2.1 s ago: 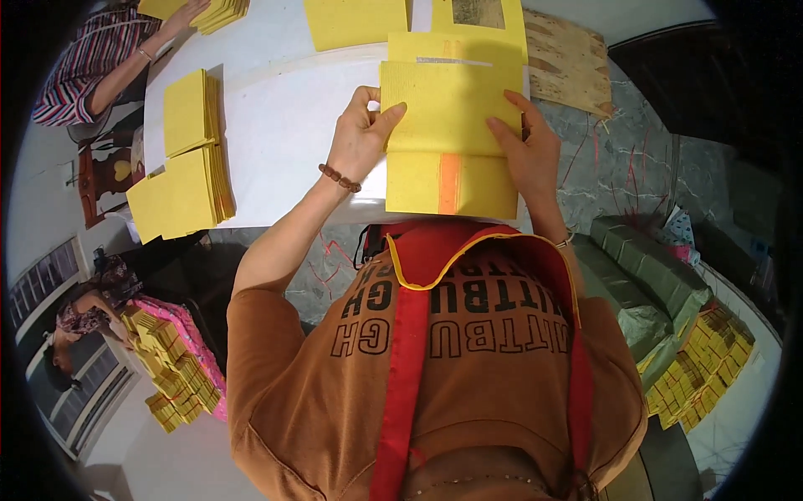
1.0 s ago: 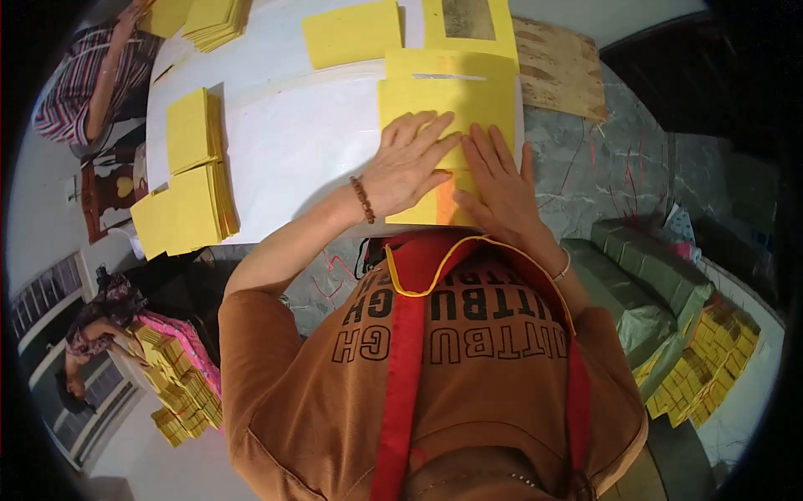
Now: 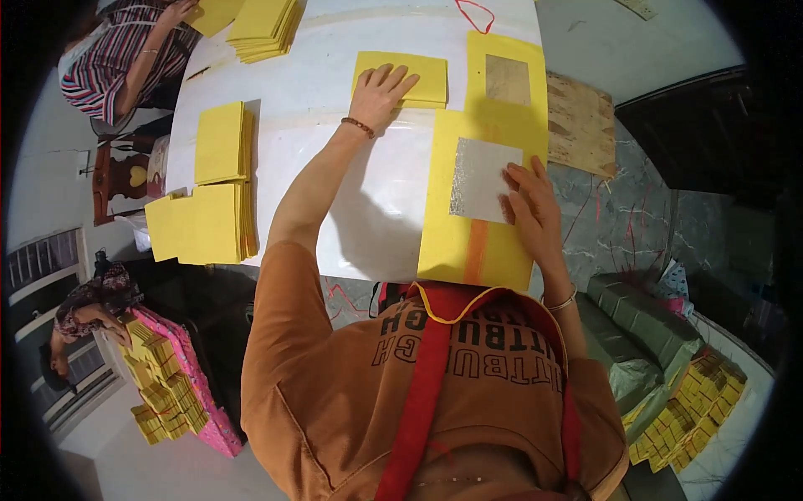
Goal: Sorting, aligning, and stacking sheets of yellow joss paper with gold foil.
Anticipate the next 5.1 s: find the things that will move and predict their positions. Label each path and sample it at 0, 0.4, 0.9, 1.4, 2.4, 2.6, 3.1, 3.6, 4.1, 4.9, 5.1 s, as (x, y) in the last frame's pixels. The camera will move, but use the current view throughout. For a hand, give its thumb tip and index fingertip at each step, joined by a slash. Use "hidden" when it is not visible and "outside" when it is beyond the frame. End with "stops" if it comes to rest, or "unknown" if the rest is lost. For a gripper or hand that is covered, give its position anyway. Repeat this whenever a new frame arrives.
first bundle of yellow joss paper: (401, 78) (402, 80) (402, 94) stops
left hand: (396, 96)/(414, 74) (410, 105)/(422, 81) (411, 107)/(426, 83) (446, 194)/(452, 156) (462, 240)/(456, 236) (459, 239)/(455, 239) (458, 231)/(456, 236) (457, 233)/(454, 239) (452, 237)/(454, 241) (450, 251)/(460, 229) (420, 219)/(456, 202)
right hand: (514, 197)/(512, 175) (511, 201)/(510, 179) (516, 203)/(516, 179) (506, 212)/(504, 188) unknown

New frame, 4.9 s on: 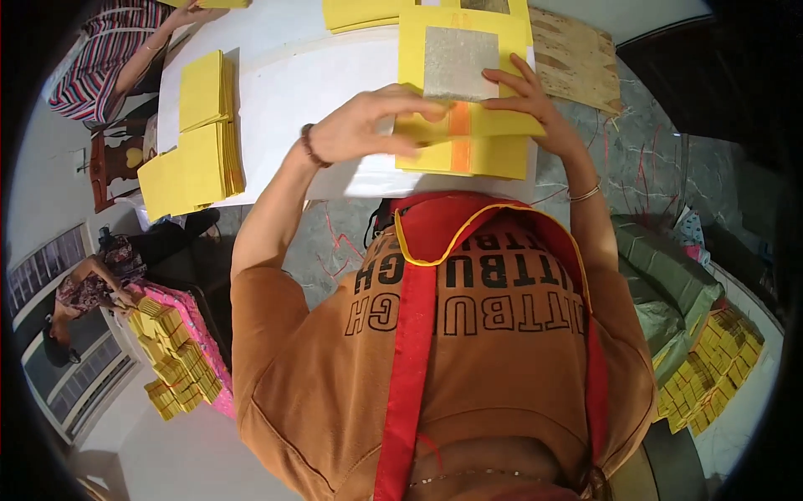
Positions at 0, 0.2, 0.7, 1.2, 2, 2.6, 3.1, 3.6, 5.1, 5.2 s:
second bundle of yellow joss paper: (463, 85) (463, 80) (466, 100) (460, 87) (458, 83) (458, 77) outside outside (360, 14) (360, 14)
left hand: (423, 134)/(434, 114) (391, 112)/(426, 87) (404, 127)/(402, 122) (410, 97)/(393, 58) (460, 167)/(480, 116) (459, 119)/(485, 83) outside (374, 19)/outside (428, 178)/(452, 126) (429, 180)/(454, 126)
right hand: (502, 125)/(484, 102) (505, 122)/(482, 105) (504, 139)/(500, 111) (504, 111)/(514, 79) (478, 137)/(495, 94) (512, 126)/(510, 89) (510, 118)/(516, 79) (495, 128)/(496, 101) (517, 102)/(497, 82) (514, 103)/(495, 83)

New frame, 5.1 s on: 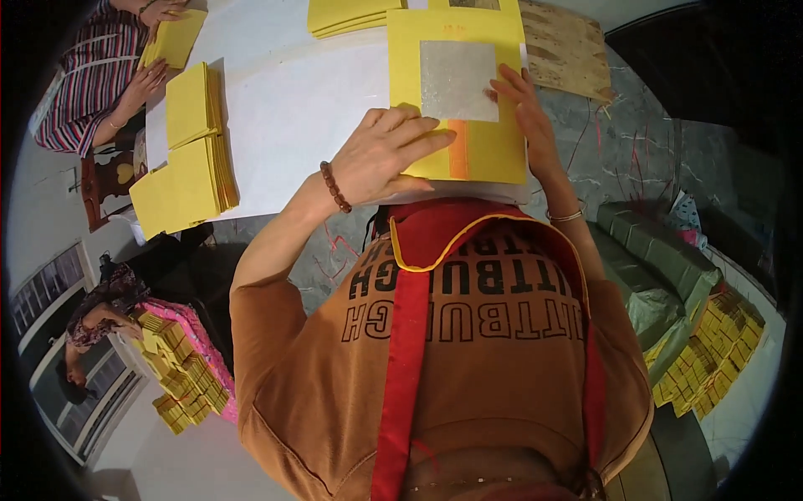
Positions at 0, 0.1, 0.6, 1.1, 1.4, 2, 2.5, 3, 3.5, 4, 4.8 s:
third bundle of yellow joss paper: (457, 95) (457, 95) (454, 96) (457, 96) (458, 95) (455, 95) (458, 93) (456, 94) (456, 94) (456, 94) (463, 130)
left hand: (426, 189)/(449, 135) (428, 192)/(451, 135) (428, 165)/(441, 133) (435, 185)/(448, 136) (436, 183)/(449, 131) (440, 189)/(457, 142) (436, 154)/(435, 146) (434, 146)/(431, 140) (433, 141)/(429, 139) (435, 138)/(433, 124) (413, 169)/(431, 150)
right hand: (514, 106)/(493, 85) (512, 107)/(491, 86) (517, 106)/(498, 88) (528, 111)/(510, 78) (528, 114)/(504, 81) (510, 134)/(493, 113) (533, 119)/(497, 117) (532, 115)/(496, 118) (536, 116)/(498, 117) (503, 133)/(497, 115) (507, 159)/(506, 132)

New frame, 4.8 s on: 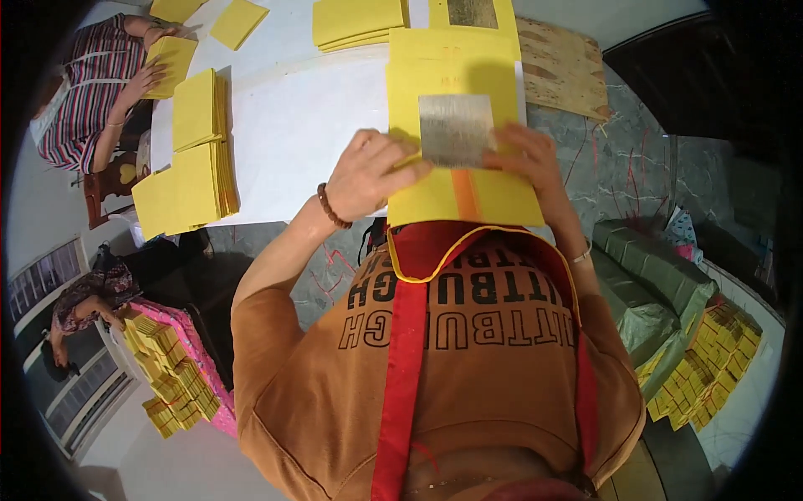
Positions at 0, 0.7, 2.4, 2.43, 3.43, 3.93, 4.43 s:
third bundle of yellow joss paper: (458, 143) (456, 112) (471, 111) (468, 113) (454, 48) (456, 51) (452, 38)
left hand: (409, 179)/(426, 161) (420, 115)/(416, 111) (436, 39)/outside (435, 42)/(461, 1) (383, 61)/(378, 40) (390, 70)/(388, 52) (392, 70)/(393, 56)
right hand: (500, 171)/(499, 144) (490, 143)/(508, 96) (511, 174)/(524, 179) (509, 175)/(523, 180) (522, 122)/(547, 78) (526, 95)/(526, 65) (527, 73)/(516, 56)

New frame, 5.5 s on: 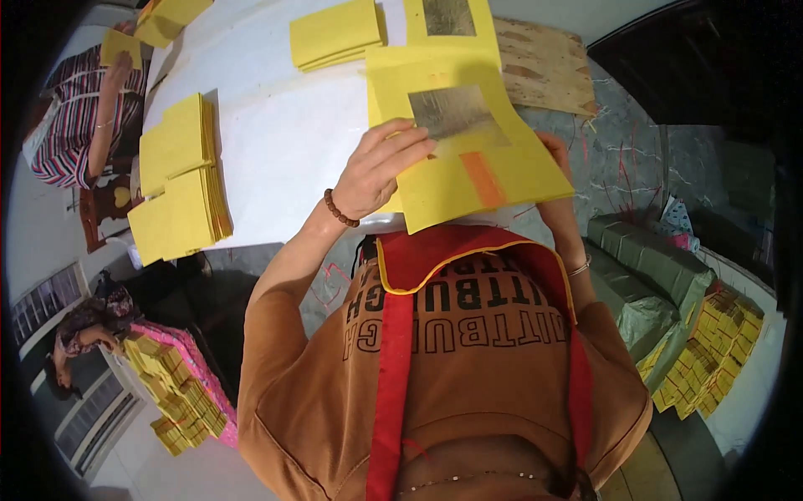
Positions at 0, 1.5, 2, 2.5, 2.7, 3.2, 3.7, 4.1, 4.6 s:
third bundle of yellow joss paper: (459, 133) (436, 103) stops
left hand: (396, 159)/(428, 138) (392, 146)/(370, 99) (393, 143)/(392, 110) (395, 140)/(394, 112) (396, 137)/(395, 111) (395, 140)/(396, 113) (404, 151)/(450, 138) (412, 150)/(436, 132) (418, 161)/(440, 137)
right hand: (506, 171)/(518, 135) (480, 140)/(487, 111) (476, 135)/(482, 108) (475, 138)/(483, 108) (475, 139)/(482, 109) (475, 139)/(481, 108) (479, 143)/(479, 112) (462, 158)/(455, 126) (469, 145)/(476, 115)

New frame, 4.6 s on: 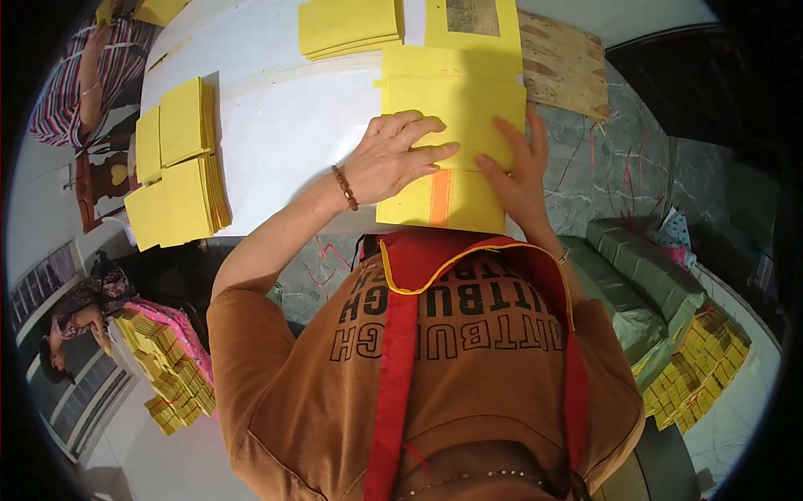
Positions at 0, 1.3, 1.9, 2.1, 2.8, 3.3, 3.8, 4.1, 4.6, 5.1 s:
third bundle of yellow joss paper: (454, 123) outside (353, 20) (352, 20) (338, 40) (338, 40) hidden hidden hidden hidden
thick stack of foil joss sheets: (442, 198) (453, 141) (454, 144) (455, 145) (450, 140) (449, 135) (447, 216) stops
left hand: (429, 170)/(453, 148) (331, 32)/outside (361, 60)/(367, 27) (364, 60)/(364, 25) (345, 69)/(345, 43) (369, 133)/(396, 125) (418, 223)/(429, 189) (422, 208)/(418, 199) (415, 192)/(415, 193) (401, 210)/(419, 172)
right hand: (483, 158)/(493, 127) (499, 154)/(510, 123) unknown

